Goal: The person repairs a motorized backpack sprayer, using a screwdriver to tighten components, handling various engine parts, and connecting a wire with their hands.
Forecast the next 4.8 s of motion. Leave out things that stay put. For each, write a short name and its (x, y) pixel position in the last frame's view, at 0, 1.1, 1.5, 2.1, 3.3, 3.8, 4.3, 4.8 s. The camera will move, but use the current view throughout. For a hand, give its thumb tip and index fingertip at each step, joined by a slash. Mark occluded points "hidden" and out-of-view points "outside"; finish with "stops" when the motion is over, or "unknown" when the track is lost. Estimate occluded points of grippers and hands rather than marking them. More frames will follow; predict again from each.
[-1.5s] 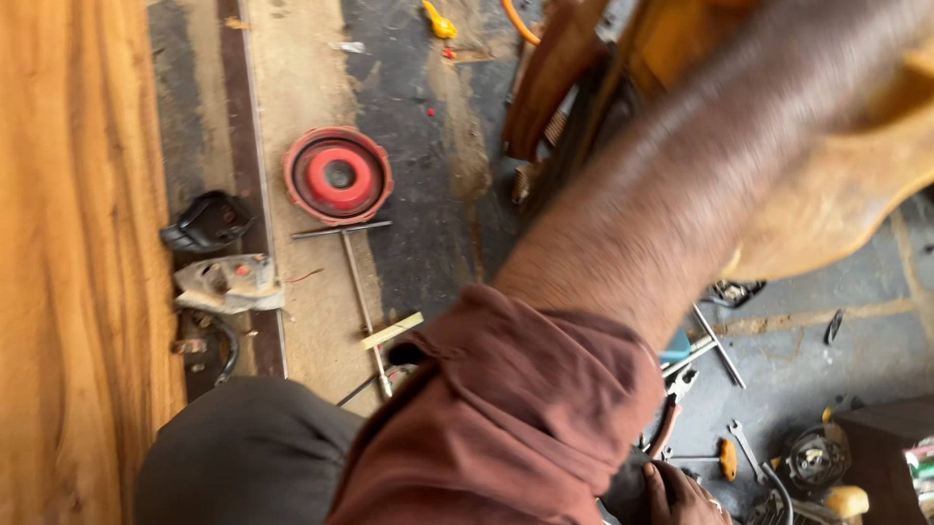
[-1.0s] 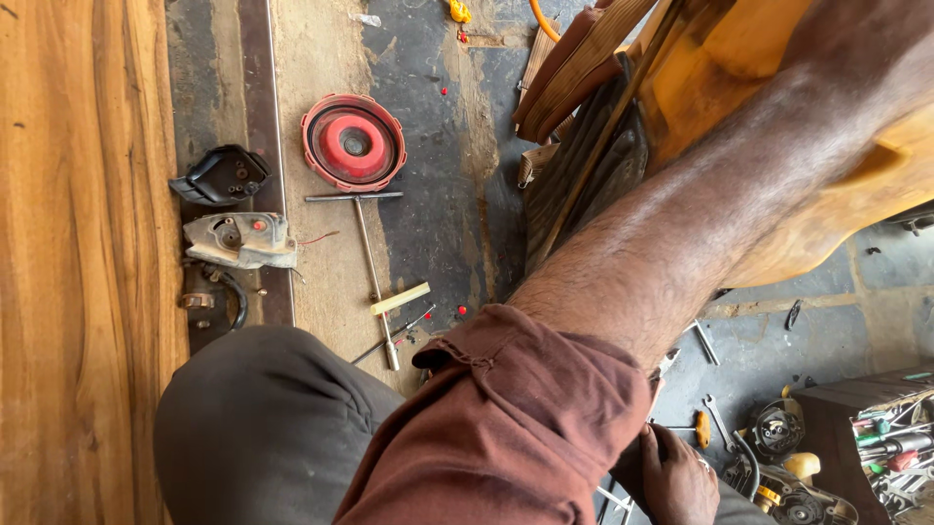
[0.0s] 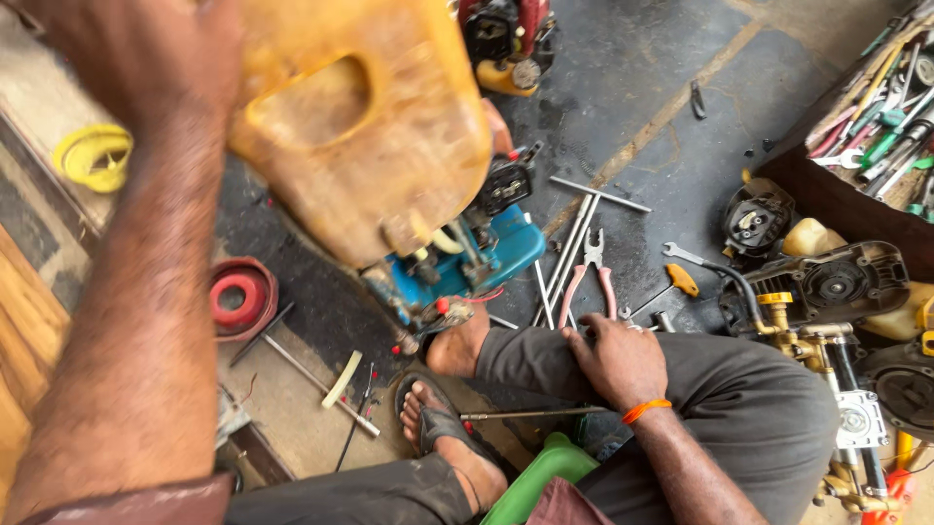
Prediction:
right hand: (565, 336)/(586, 327) (566, 335)/(577, 325) (573, 339)/(588, 322) (589, 323)/(601, 307) (525, 182)/(525, 170) (511, 189)/(508, 184) (527, 235)/(525, 225) (485, 217)/(480, 212)

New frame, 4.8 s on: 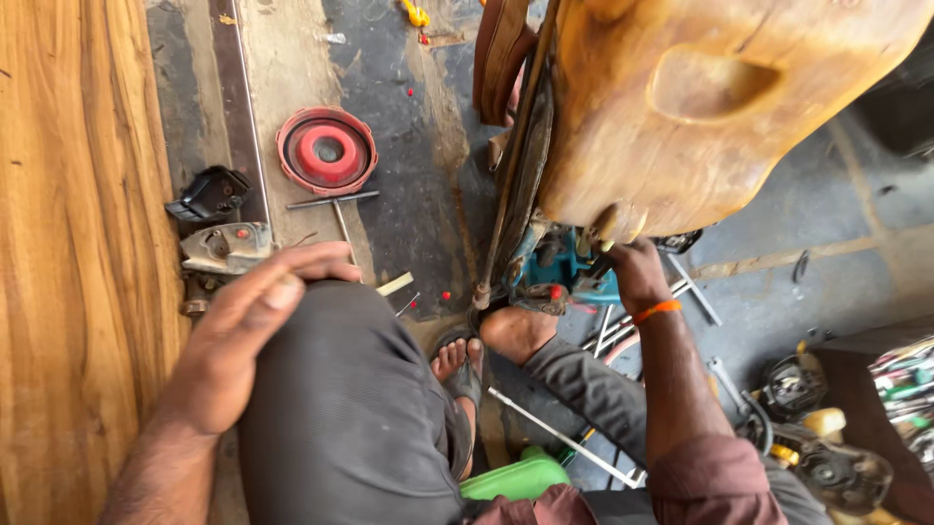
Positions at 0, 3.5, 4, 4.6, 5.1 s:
pale yellow sprayer hose: (587, 244) (587, 244) (587, 244) (579, 258) (573, 268)
right hand: (603, 240)/(597, 233) (569, 237)/(567, 244) (595, 265)/(600, 249) (603, 239)/(611, 246) (613, 242)/(617, 250)

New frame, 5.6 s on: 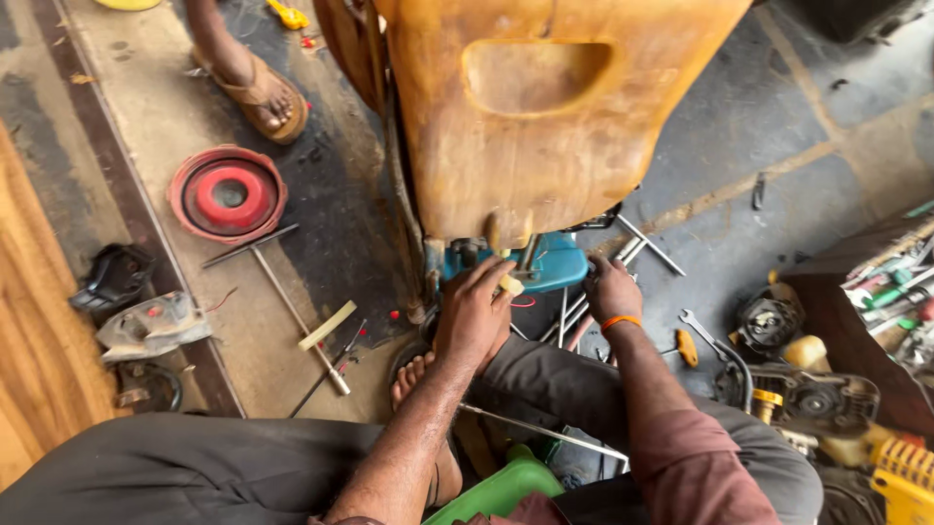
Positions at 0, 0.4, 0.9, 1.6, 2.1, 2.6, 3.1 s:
pale yellow sprayer hose: (508, 281) (525, 273) (523, 271) (503, 255) stops
left hand: (513, 294)/(510, 261) (524, 285)/(519, 256) (528, 283)/(520, 256) (530, 277)/(526, 250) (525, 282)/(536, 255) (522, 286)/(540, 256) (531, 289)/(548, 261)
right hand: (586, 274)/(592, 256) (596, 272)/(601, 271) (547, 283)/(554, 271) (535, 286)/(533, 262) (548, 286)/(554, 263) (550, 290)/(565, 269) (553, 293)/(565, 276)

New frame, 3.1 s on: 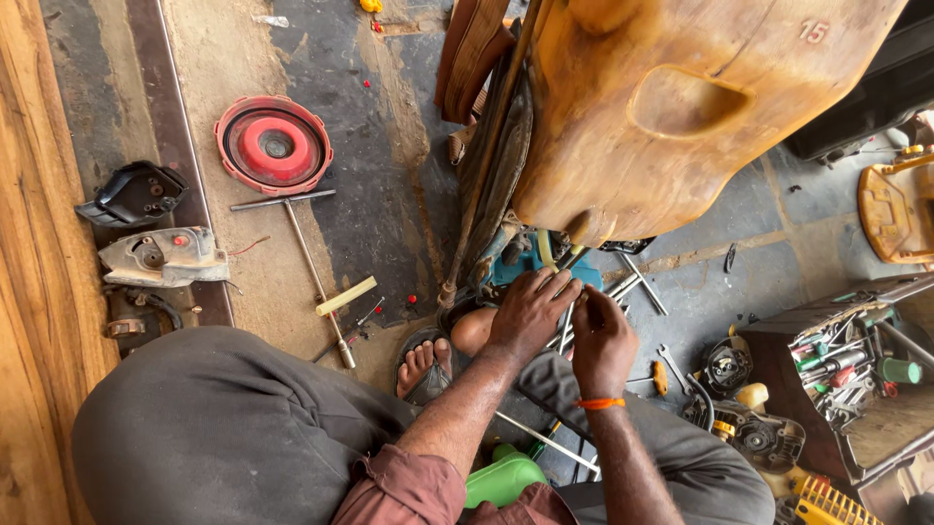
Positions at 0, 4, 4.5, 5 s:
pale yellow sprayer hose: (549, 260) (555, 210) (556, 212) (549, 229)
right hand: (578, 302)/(589, 289) (562, 186)/(561, 182) (557, 200)/(556, 191) (556, 235)/(560, 226)

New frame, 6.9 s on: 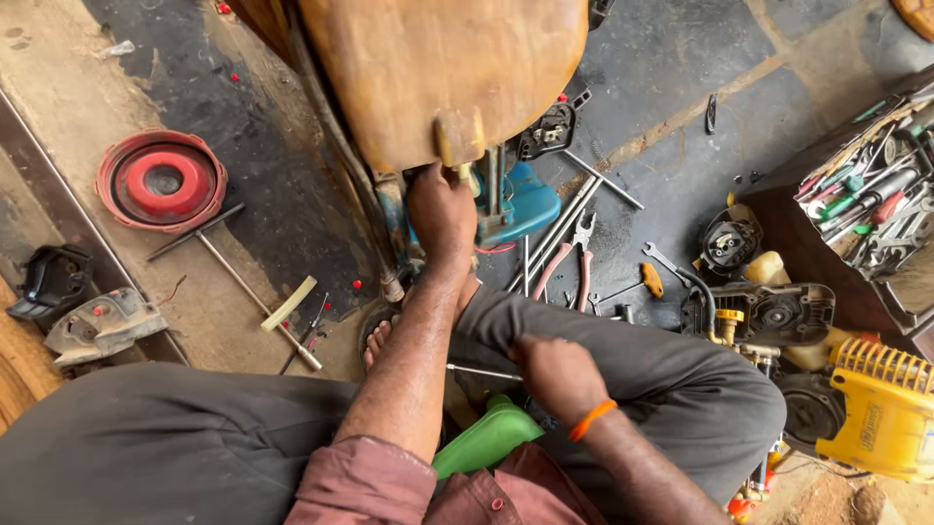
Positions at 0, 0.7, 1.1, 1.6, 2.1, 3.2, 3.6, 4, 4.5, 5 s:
screwdriver with yellow shaft and green handle: hidden hidden hidden hidden hidden (639, 292) outside (770, 124) (519, 244) (512, 226)
pale yellow sprayer hose: (470, 182) (446, 170) hidden hidden hidden hidden hidden hidden (455, 194) (456, 194)
left hand: (460, 162)/(451, 164) (449, 143)/(431, 147) (432, 151)/(416, 160) (442, 155)/(431, 156) (443, 138)/(428, 162) (458, 160)/(450, 170) (456, 175)/(448, 188) (450, 178)/(442, 165) (452, 173)/(434, 175) (448, 177)/(436, 175)
right hand: (523, 367)/(530, 367) (409, 272)/(402, 282) (400, 272)/(394, 283) (411, 274)/(405, 285) (410, 275)/(405, 285) (624, 271)/(610, 282) outside (767, 306)/(739, 273) (524, 272)/(527, 245) (523, 251)/(523, 225)

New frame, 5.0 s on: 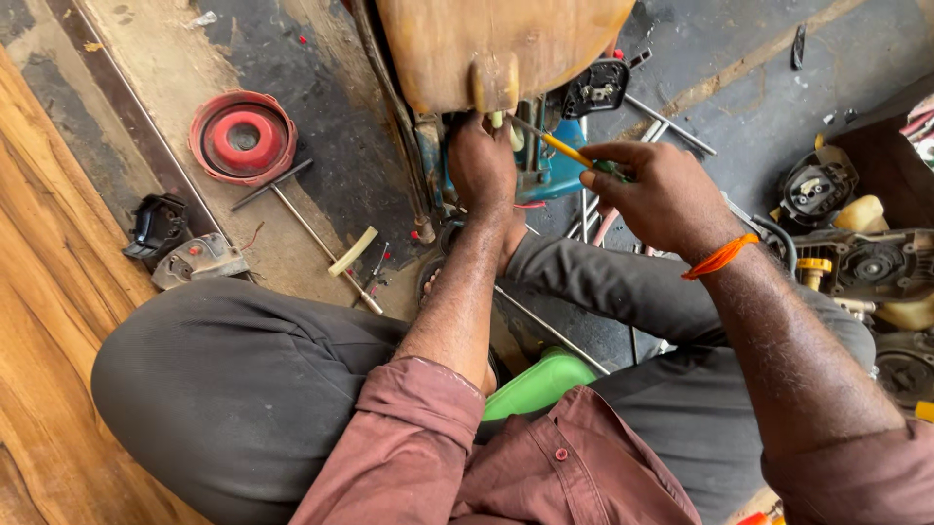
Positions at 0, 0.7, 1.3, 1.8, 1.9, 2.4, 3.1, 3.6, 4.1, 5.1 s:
screwdriver with yellow shaft and green handle: (575, 155) (568, 153) (560, 157) (574, 154) (567, 157) (573, 154) (581, 162) (575, 162) (565, 154) (554, 149)
left hand: (508, 118)/(496, 119) (508, 116)/(498, 115) (508, 129)/(502, 118) (511, 115)/(505, 103) (515, 117)/(510, 115) (514, 118)/(506, 114) (511, 118)/(499, 110) (512, 121)/(497, 106) (512, 120)/(507, 124) (515, 121)/(491, 86)
right hand: (587, 178)/(586, 156) (576, 169)/(581, 157) (571, 191)/(550, 177) (579, 169)/(592, 154) (568, 162)/(564, 169) (573, 172)/(585, 161) (592, 153)/(564, 178) (593, 151)/(563, 177) (565, 158)/(572, 171) (577, 191)/(582, 172)

